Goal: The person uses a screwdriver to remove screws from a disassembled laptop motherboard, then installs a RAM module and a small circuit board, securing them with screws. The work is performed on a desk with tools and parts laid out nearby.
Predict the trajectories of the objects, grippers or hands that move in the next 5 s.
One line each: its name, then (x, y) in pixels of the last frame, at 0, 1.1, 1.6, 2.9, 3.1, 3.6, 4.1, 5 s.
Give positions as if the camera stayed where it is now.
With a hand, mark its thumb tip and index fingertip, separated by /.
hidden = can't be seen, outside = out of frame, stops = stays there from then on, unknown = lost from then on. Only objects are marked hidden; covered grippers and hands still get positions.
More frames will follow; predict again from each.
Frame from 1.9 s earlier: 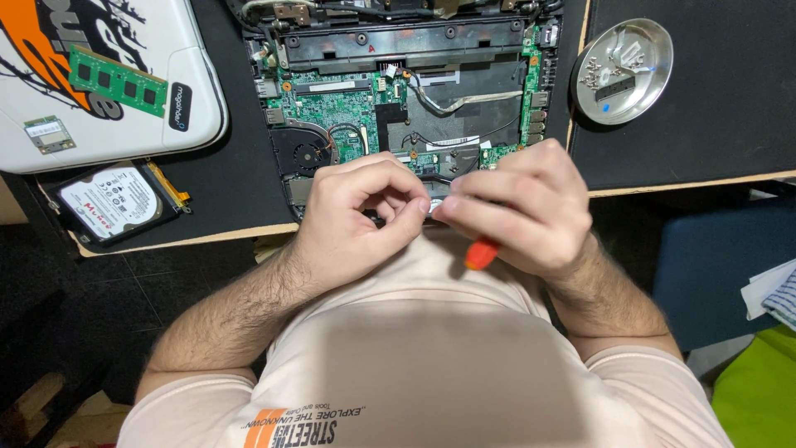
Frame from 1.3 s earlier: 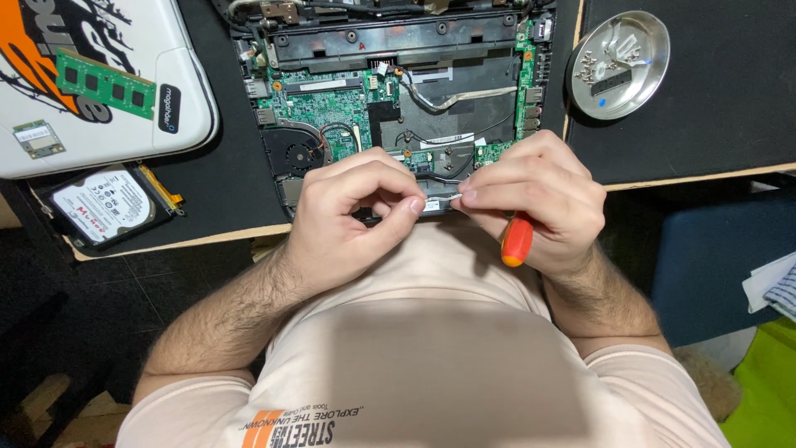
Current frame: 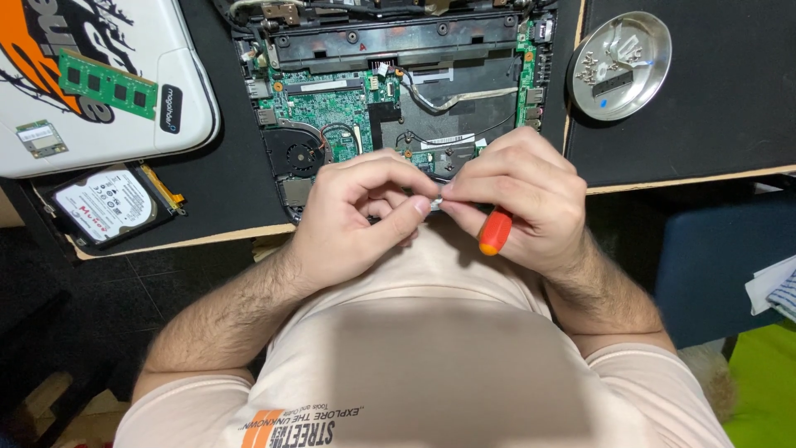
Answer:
red and orange screwdriver: (498, 227) (465, 184) stops
thin black cable with white connector: (437, 202) (438, 166) stops
left hand: (428, 202)/(434, 195) (431, 183)/(422, 173) stops
right hand: (438, 197)/(449, 195) (444, 153)/(452, 159) stops

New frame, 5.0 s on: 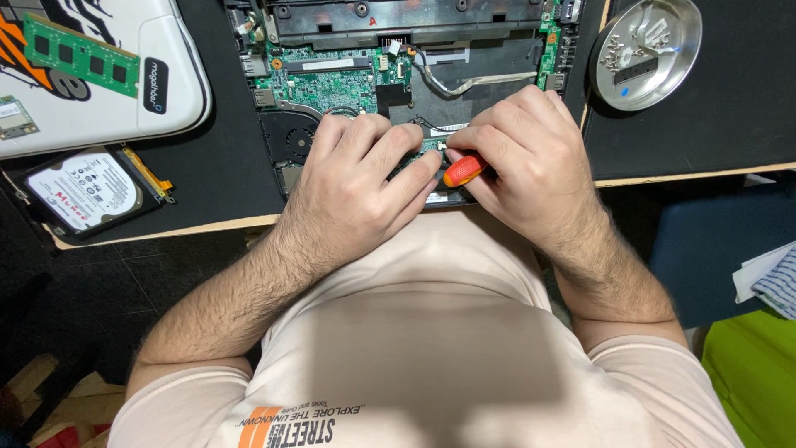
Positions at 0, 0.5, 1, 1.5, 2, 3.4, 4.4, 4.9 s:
red and orange screwdriver: (468, 168) (466, 167) (464, 166) (464, 163) (559, 161) (516, 157) stops
thin black cable with white connector: (444, 151) (445, 151) (443, 149) (450, 147) (458, 145) stops
left hand: (436, 163)/(429, 156) (437, 162)/(428, 158) (436, 164)/(430, 155) (444, 162)/(439, 149) (446, 168)/(440, 150) (449, 171)/(443, 152) (465, 187)/(444, 154) (464, 198)/(446, 149)
right hand: (451, 140)/(456, 144) (452, 141)/(457, 143) (450, 142)/(458, 142) (449, 142)/(458, 140) (528, 154)/(496, 138) (483, 154)/(535, 144) (486, 148)/(547, 145) (483, 152)/(544, 149)

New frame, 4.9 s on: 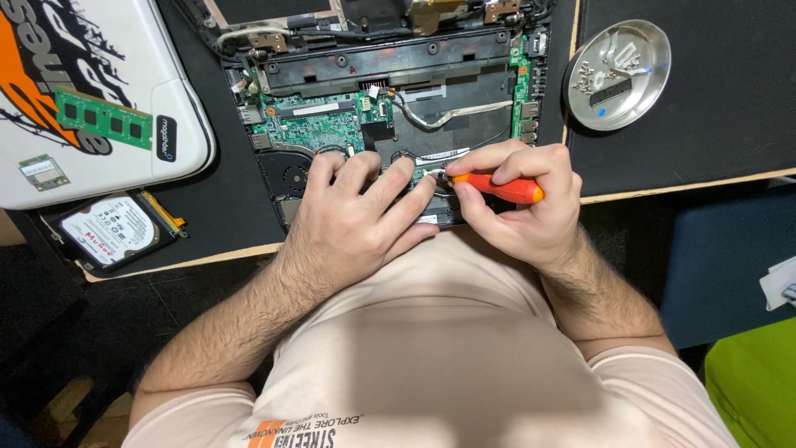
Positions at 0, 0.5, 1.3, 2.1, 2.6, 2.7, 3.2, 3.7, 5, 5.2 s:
red and orange screwdriver: (488, 184) (490, 183) (493, 183) (471, 189) (448, 197) (446, 197) (436, 193) (453, 187) (464, 191) (466, 192)
right hand: (456, 182)/(507, 179) (459, 181)/(508, 178) (467, 168)/(488, 174) (479, 164)/(465, 173) (442, 165)/(460, 183) (448, 167)/(448, 177) (436, 169)/(440, 178) (452, 165)/(445, 172) (443, 164)/(458, 177) (437, 164)/(460, 178)

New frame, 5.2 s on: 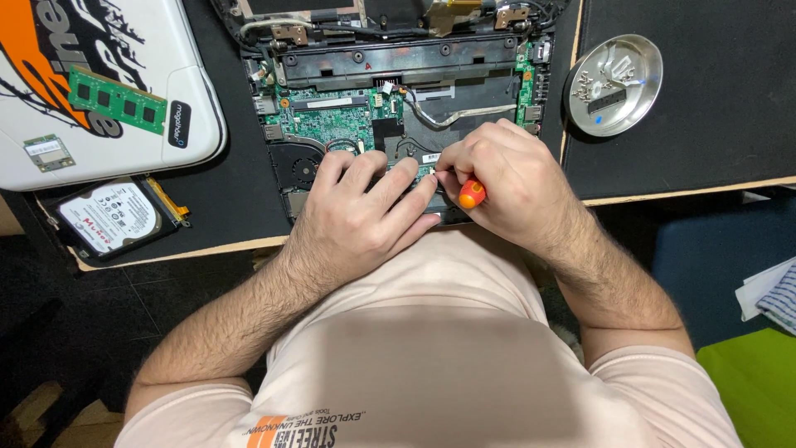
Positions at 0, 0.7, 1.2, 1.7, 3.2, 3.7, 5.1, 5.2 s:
red and orange screwdriver: (471, 192) (475, 194) (474, 199) (494, 196) (564, 168) (551, 168) (552, 177) (550, 178)
left hand: (443, 211)/(425, 180) (451, 228)/(428, 179) (454, 228)/(424, 181) (452, 235)/(423, 180) (469, 145)/(458, 160) (475, 145)/(452, 165) stops
right hand: (443, 164)/(467, 178) (450, 159)/(468, 178) (453, 163)/(443, 166) (459, 159)/(488, 181) (527, 162)/(596, 161) (515, 162)/(579, 162) (518, 169)/(580, 172) (516, 171)/(576, 174)

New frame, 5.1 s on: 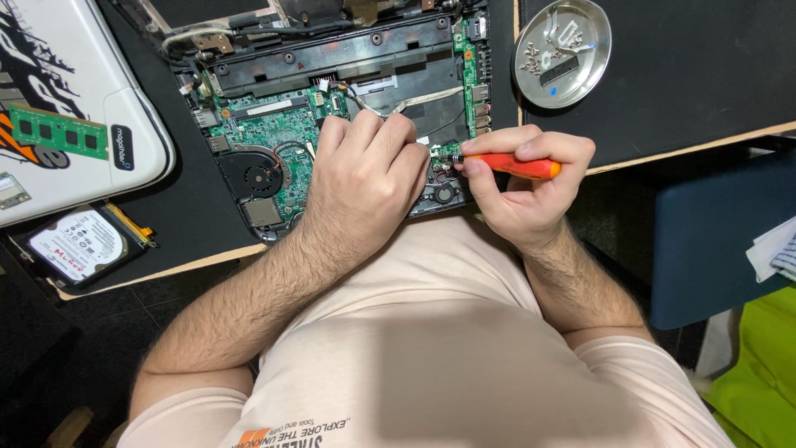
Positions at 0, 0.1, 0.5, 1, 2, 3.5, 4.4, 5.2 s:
right hand: (471, 158)/(528, 155) (469, 160)/(524, 157) (467, 161)/(521, 157) (466, 159)/(521, 159) (467, 160)/(521, 159) (465, 158)/(520, 156) (463, 159)/(520, 161) (460, 167)/(518, 171)

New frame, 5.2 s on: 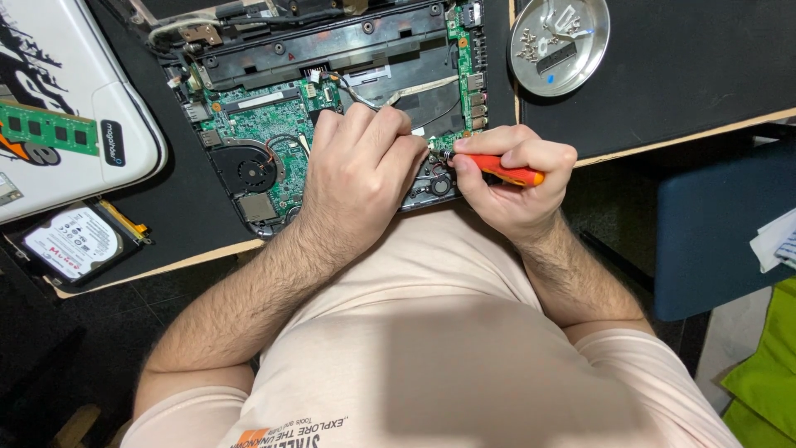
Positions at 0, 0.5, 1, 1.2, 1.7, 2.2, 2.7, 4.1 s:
red and orange screwdriver: (491, 165) (495, 162) (500, 162) (495, 165) (492, 165) (495, 166) (508, 164) (536, 150)
left hand: (427, 135)/(412, 148) (436, 145)/(426, 145) (428, 134)/(424, 137) (428, 135)/(425, 139) (430, 137)/(429, 139) (431, 139)/(428, 140) (420, 144)/(426, 121) (449, 141)/(438, 152)
right hand: (456, 159)/(515, 161) (457, 151)/(509, 159) (463, 153)/(516, 160) (457, 158)/(513, 159) (454, 158)/(503, 163) (458, 157)/(509, 163) (470, 155)/(528, 158) (502, 142)/(562, 133)

